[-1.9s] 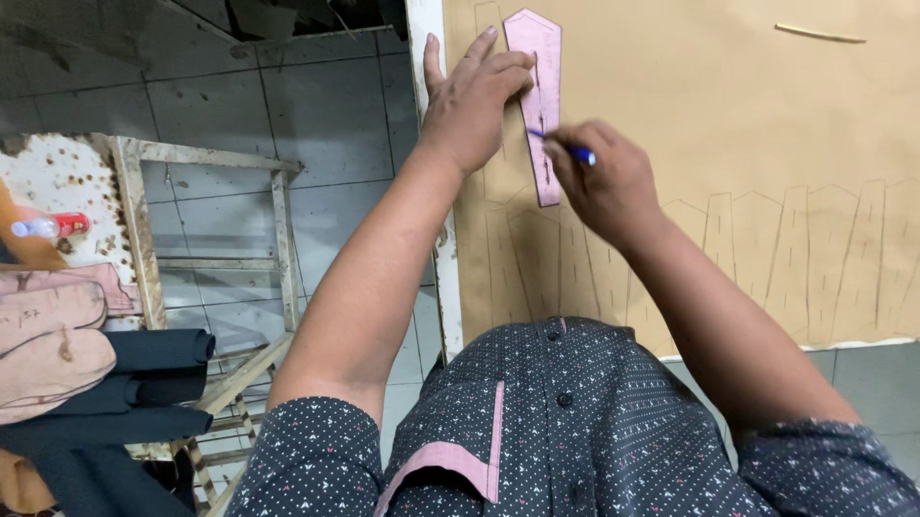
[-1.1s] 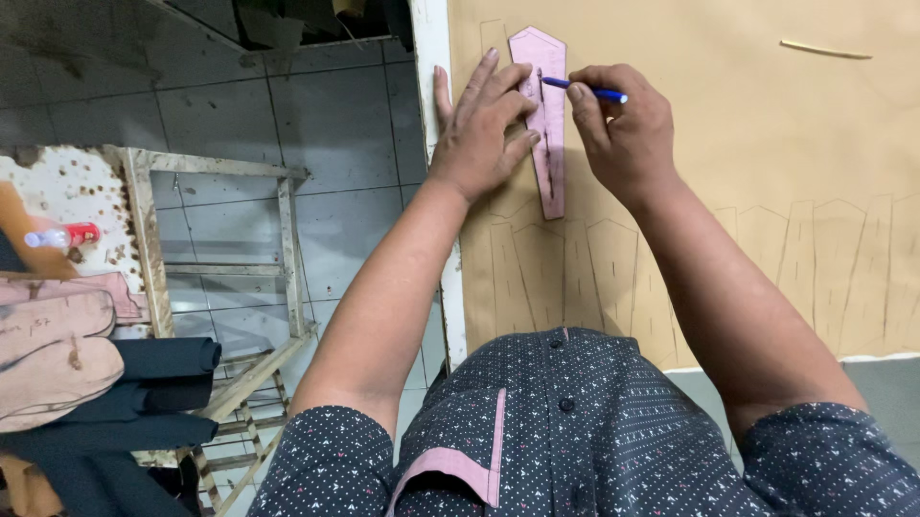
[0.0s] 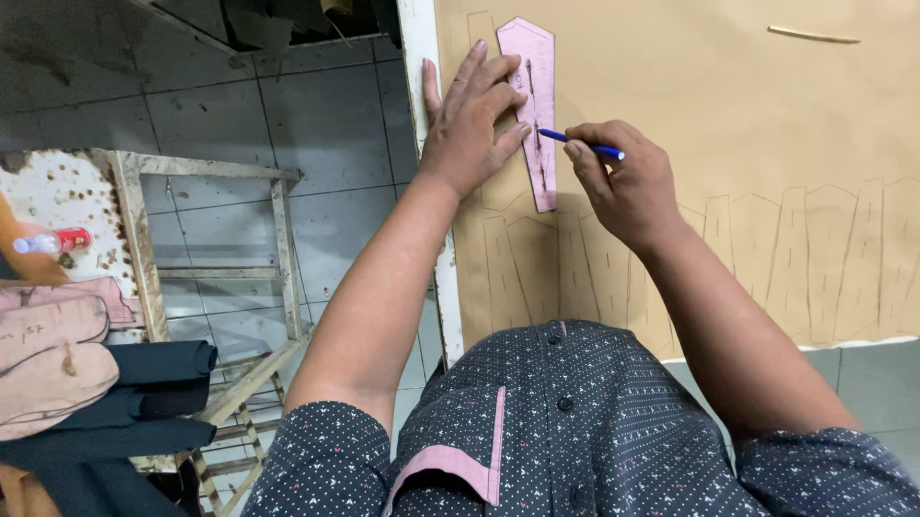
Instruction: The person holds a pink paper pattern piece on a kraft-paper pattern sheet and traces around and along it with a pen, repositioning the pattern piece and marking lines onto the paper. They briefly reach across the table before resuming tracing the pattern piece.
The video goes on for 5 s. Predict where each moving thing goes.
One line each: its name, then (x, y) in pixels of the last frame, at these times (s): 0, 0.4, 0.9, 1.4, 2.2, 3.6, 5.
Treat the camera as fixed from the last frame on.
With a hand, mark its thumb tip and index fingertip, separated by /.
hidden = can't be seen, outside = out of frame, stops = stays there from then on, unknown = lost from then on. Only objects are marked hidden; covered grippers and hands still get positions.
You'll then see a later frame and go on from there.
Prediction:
pink paper pattern piece: (535, 113) (536, 114) (534, 115) (531, 95) (577, 105) (570, 108) (569, 107)
blue pen: (581, 144) (587, 173) (606, 170) (571, 94) (627, 98) (617, 107) (609, 116)
left hand: (526, 130)/(519, 110) (527, 131)/(518, 110) (517, 139)/(517, 106) (509, 139)/(494, 54) (558, 159)/(559, 94) (553, 164)/(556, 96) (554, 165)/(563, 112)
right hand: (572, 142)/(572, 133) (574, 169)/(579, 166) (586, 148)/(583, 151) (538, 91)/(538, 95) (579, 112)/(603, 97) (575, 115)/(591, 106) (570, 116)/(587, 108)

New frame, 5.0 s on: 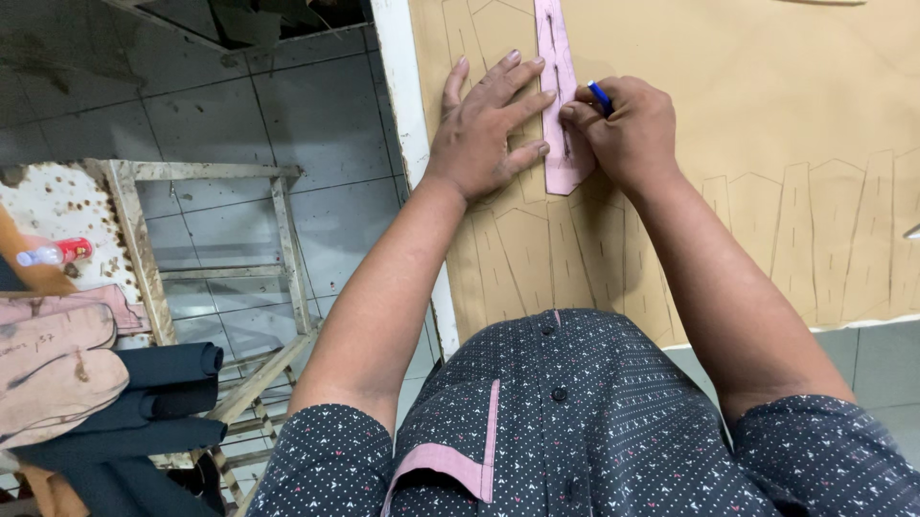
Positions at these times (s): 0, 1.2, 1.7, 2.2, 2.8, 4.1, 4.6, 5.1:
blue pen: (601, 98) hidden hidden (584, 10) (608, 163) (560, 151) hidden hidden
left hand: (546, 151)/(553, 95) (550, 161)/(551, 106) (552, 166)/(552, 108) (553, 165)/(553, 108) (553, 166)/(554, 109) (581, 228)/(587, 196) (574, 194)/(567, 177) (568, 186)/(565, 188)

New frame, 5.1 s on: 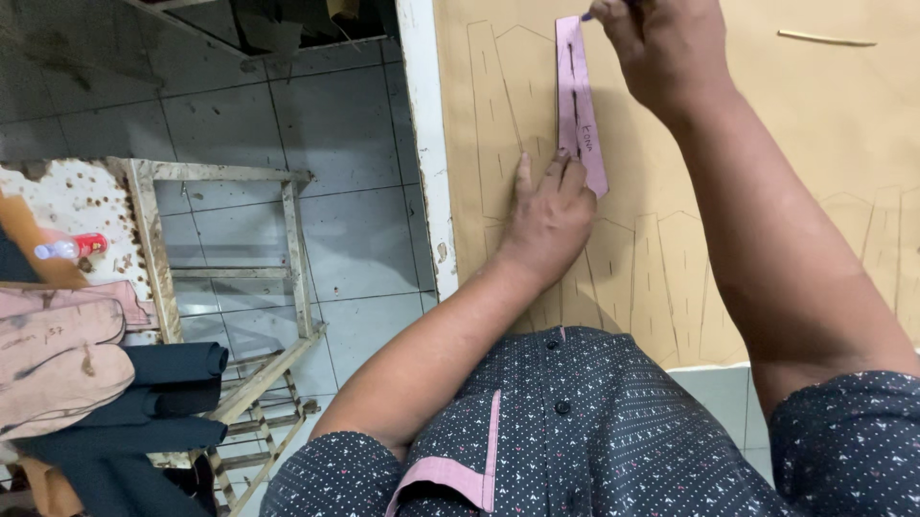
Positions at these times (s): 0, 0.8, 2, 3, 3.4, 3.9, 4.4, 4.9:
blue pen: hidden (638, 218) (616, 184) (616, 70) (646, 78) (709, 202) (692, 189) (566, 102)
left hand: (578, 204)/(575, 206) (557, 187)/(560, 179) (559, 195)/(555, 177) (558, 197)/(555, 182) (555, 194)/(554, 177) (522, 153)/(544, 134) (507, 156)/(505, 113) (502, 163)/(497, 119)

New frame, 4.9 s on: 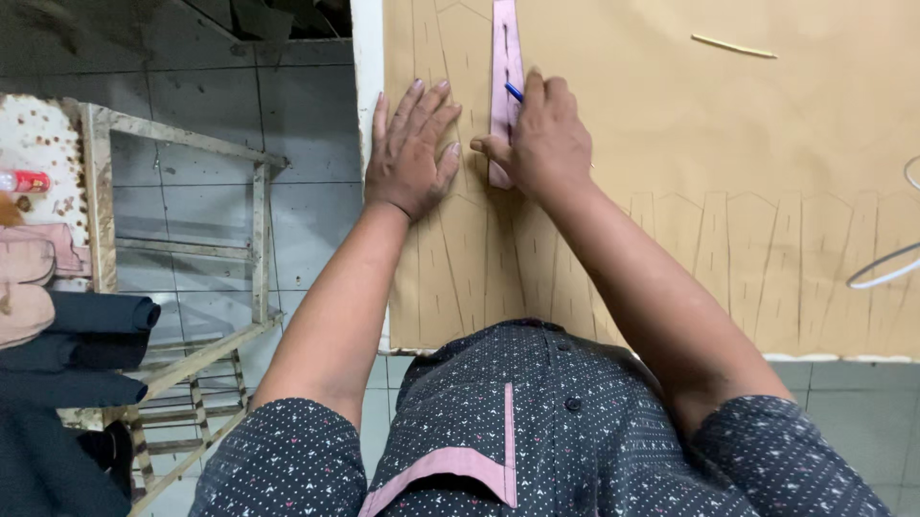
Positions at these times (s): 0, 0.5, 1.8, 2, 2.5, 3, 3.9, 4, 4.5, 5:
pink paper pattern piece: (505, 89) (576, 84) (546, 98) stops
blue pen: (516, 93) (599, 71) (581, 74) (581, 78) (580, 81) (578, 84) (576, 87) (575, 88) (575, 87) (610, 53)
left hand: (456, 149)/(455, 107) (452, 153)/(453, 114) (536, 150)/(527, 81) (539, 154)/(527, 82) (537, 154)/(527, 82) (538, 154)/(529, 83) (536, 155)/(529, 84) (537, 157)/(532, 88) (538, 156)/(537, 96) (557, 151)/(548, 123)
right hand: (481, 139)/(540, 67) (570, 102)/(593, 76) (545, 93)/(572, 78) (546, 96)/(572, 85) (547, 99)/(575, 91) (546, 102)/(572, 57) (543, 103)/(569, 57) (544, 103)/(569, 58) (547, 104)/(567, 60) (577, 66)/(581, 60)

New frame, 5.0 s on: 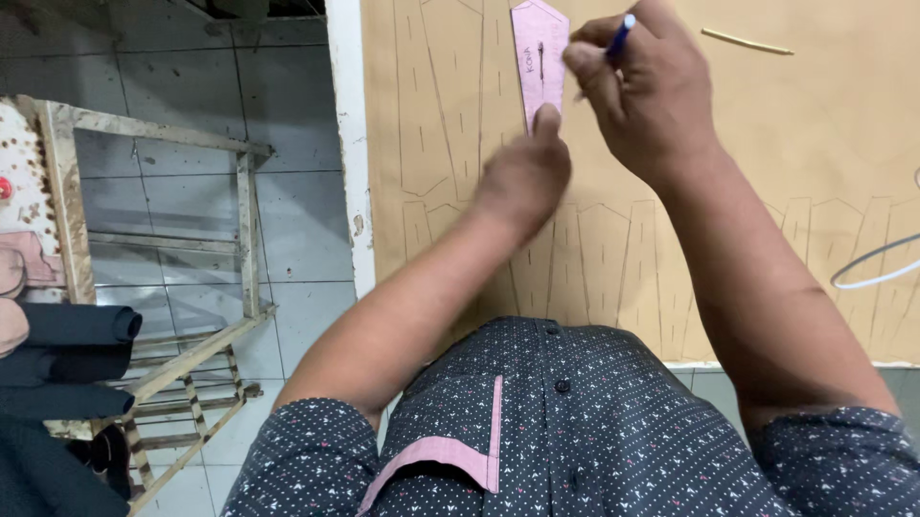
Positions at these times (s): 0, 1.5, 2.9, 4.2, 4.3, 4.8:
blue pen: (612, 47) outside (572, 208) (592, 108) (591, 112) (594, 165)
left hand: (554, 147)/(544, 116) (548, 166)/(548, 152) (523, 121)/(538, 130) (535, 140)/(531, 115) stops
right hand: (576, 61)/(580, 54) outside (547, 208)/(560, 198) (572, 99)/(583, 102) (569, 106)/(581, 106) (573, 160)/(582, 158)

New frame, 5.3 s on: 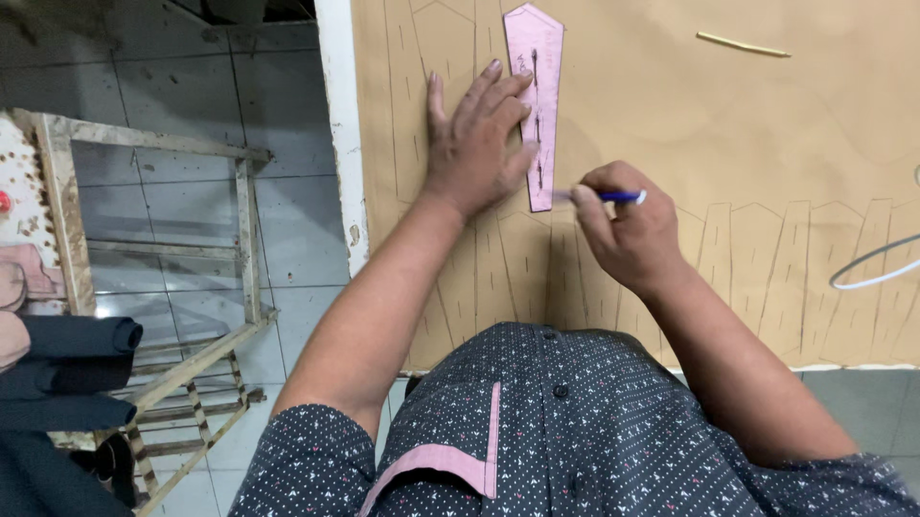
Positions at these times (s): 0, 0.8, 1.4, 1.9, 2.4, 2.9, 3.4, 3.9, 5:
pink paper pattern piece: (538, 105) (509, 66) (576, 183) (578, 108) stops
blue pen: (601, 195) (645, 195) (661, 198) (636, 151) (629, 154) (628, 155) stops
left hand: (534, 148)/(525, 116) (475, 145)/(460, 115) (546, 156)/(554, 159) (559, 164)/(565, 104) (552, 163)/(559, 109) (553, 161)/(556, 110) (551, 162)/(556, 112) (552, 160)/(557, 110) (560, 183)/(568, 124)
right hand: (579, 188)/(582, 187) (633, 190)/(611, 182) (644, 184)/(616, 193) (596, 163)/(612, 155) (588, 168)/(601, 164) stops

